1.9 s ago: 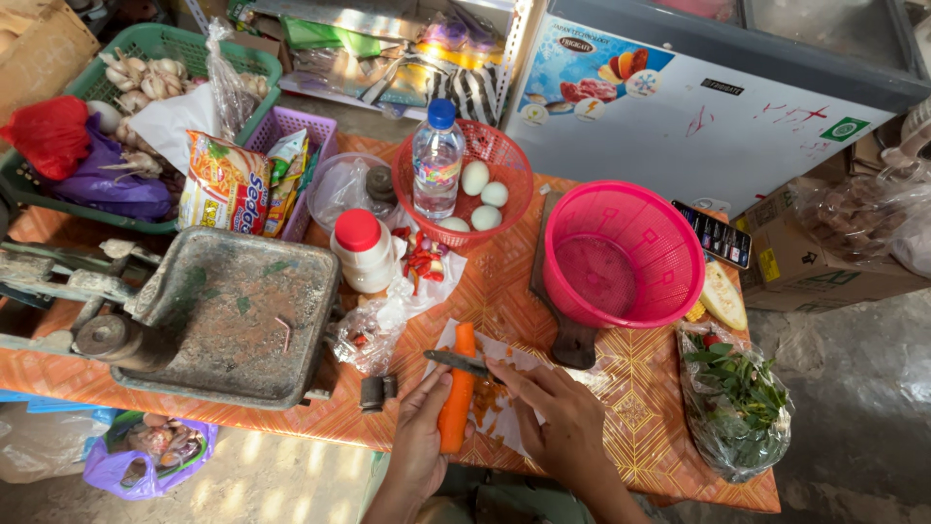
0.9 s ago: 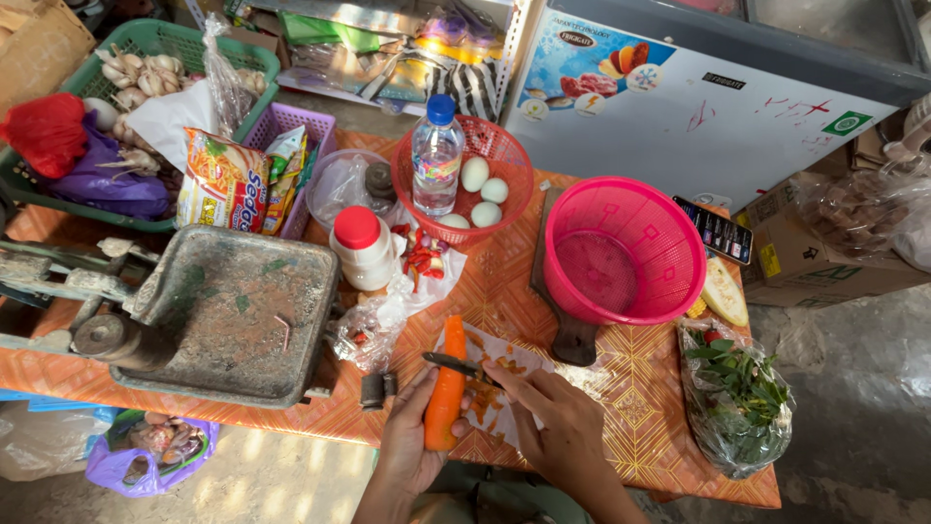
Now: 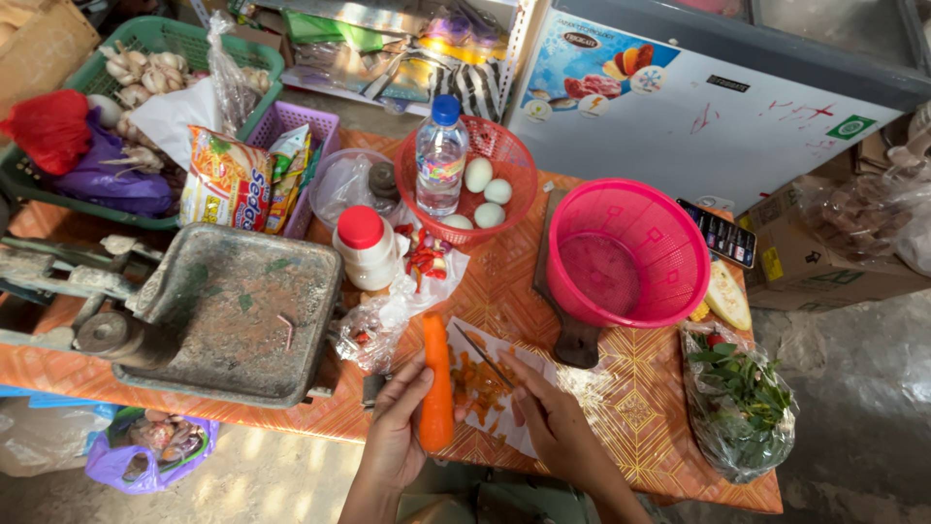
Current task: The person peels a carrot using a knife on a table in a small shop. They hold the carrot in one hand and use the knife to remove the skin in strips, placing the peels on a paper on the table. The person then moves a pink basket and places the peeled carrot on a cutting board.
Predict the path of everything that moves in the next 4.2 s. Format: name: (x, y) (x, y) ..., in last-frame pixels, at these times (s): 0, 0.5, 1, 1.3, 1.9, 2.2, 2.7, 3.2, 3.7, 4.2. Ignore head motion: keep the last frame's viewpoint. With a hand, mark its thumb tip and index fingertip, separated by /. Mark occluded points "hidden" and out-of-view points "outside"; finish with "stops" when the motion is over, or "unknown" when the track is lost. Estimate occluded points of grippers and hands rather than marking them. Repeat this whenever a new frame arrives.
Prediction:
orange carrot: (436, 383) (432, 380) (431, 375) (458, 401) (443, 405) (418, 404) (420, 383) (442, 359) (504, 340) (600, 357)
knife with red handle: (495, 365) (498, 371) (514, 367) (523, 345) (510, 375) (518, 376) (519, 375) (603, 399) (688, 316) outside
pink plastic basket: (627, 253) (627, 253) (627, 253) (627, 253) (627, 253) (627, 253) (627, 253) (627, 253) (661, 264) (862, 291)
wooden cutting board: (566, 298) (566, 298) (566, 298) (566, 298) (566, 298) (566, 298) (566, 298) (566, 298) (566, 298) (596, 261)
white paper with carrot peels: (487, 386) (487, 386) (487, 386) (487, 386) (487, 386) (487, 386) (487, 386) (495, 384) (472, 378) (467, 381)
left hand: (426, 373)/(436, 346) (432, 376)/(428, 340) (448, 388)/(427, 345) (472, 403)/(467, 361) (455, 402)/(450, 363) (426, 398)/(421, 363) (439, 397)/(419, 363) (430, 386)/(426, 355) (492, 355)/(499, 338) (586, 374)/(596, 354)
right hand: (519, 393)/(504, 351) (508, 399)/(502, 380) (504, 388)/(504, 388) (494, 378)/(496, 350) (518, 403)/(522, 342) (525, 395)/(521, 366) (538, 402)/(541, 377) (581, 375)/(601, 366) (676, 320)/(686, 308) (881, 377)/(910, 380)

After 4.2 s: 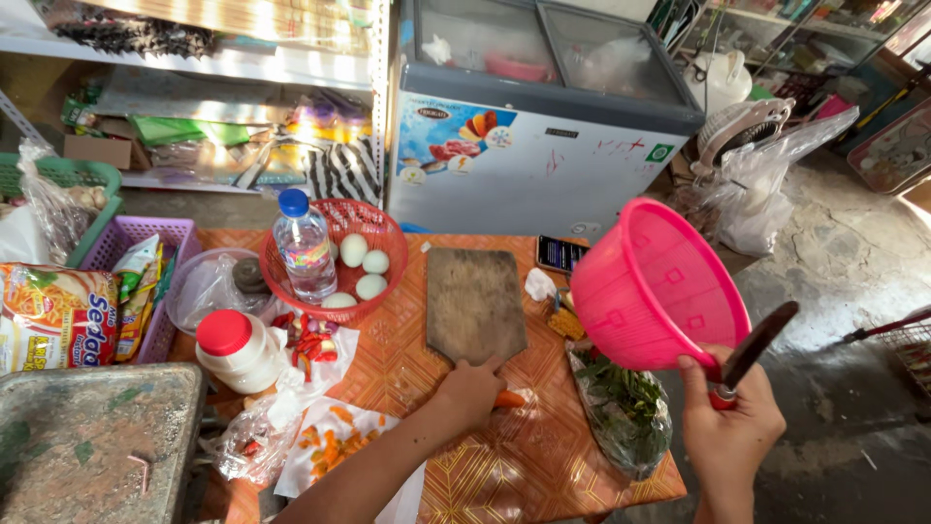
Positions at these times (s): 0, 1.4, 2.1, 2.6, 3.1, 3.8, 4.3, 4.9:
orange carrot: (499, 399) hidden (508, 450) (338, 381) (417, 402) (482, 419) stops
knife with red handle: (745, 357) (790, 428) (823, 442) (577, 446) (567, 482) (542, 453) (532, 447) (521, 440)
pink plastic basket: (659, 291) (689, 341) (710, 334) (509, 388) (507, 414) (538, 415) stops
wooden cutting board: (474, 309) (462, 400) (470, 362) (430, 277) (444, 407) (455, 410) stops
left hand: (489, 420)/(495, 396) (475, 517)/(491, 504) (473, 481)/(504, 444) (362, 433)/(382, 362) outside (478, 444)/(486, 398) (487, 432)/(496, 406) (485, 434)/(490, 412)
right hand: (687, 359)/(705, 356) (717, 412)/(736, 405) (739, 418)/(757, 411) (562, 443)/(559, 421) (542, 477)/(533, 466) (543, 493)/(553, 448) (542, 502)/(549, 461) (537, 500)/(537, 461)

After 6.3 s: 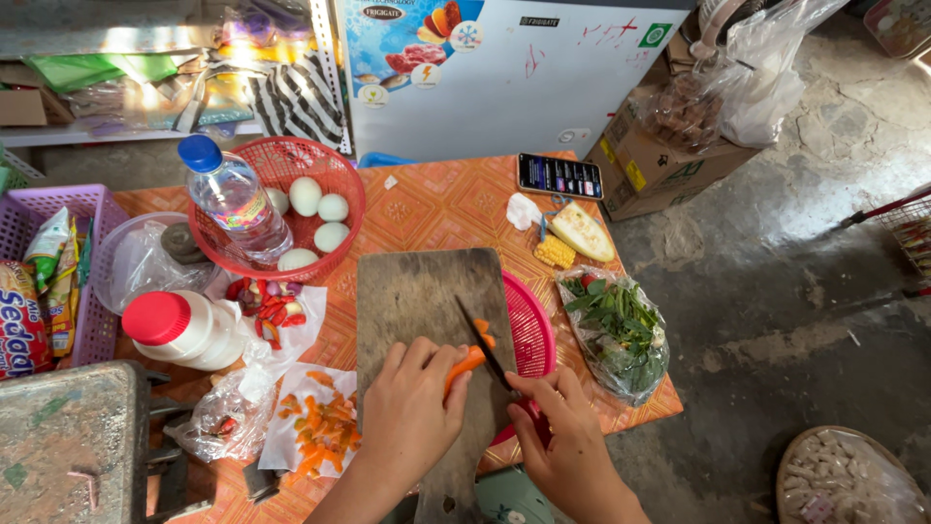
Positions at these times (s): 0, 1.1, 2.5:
knife with red handle: (498, 368) (517, 387) (496, 364)
right hand: (515, 412)/(513, 379) (535, 439)/(527, 401) (514, 410)/(503, 374)

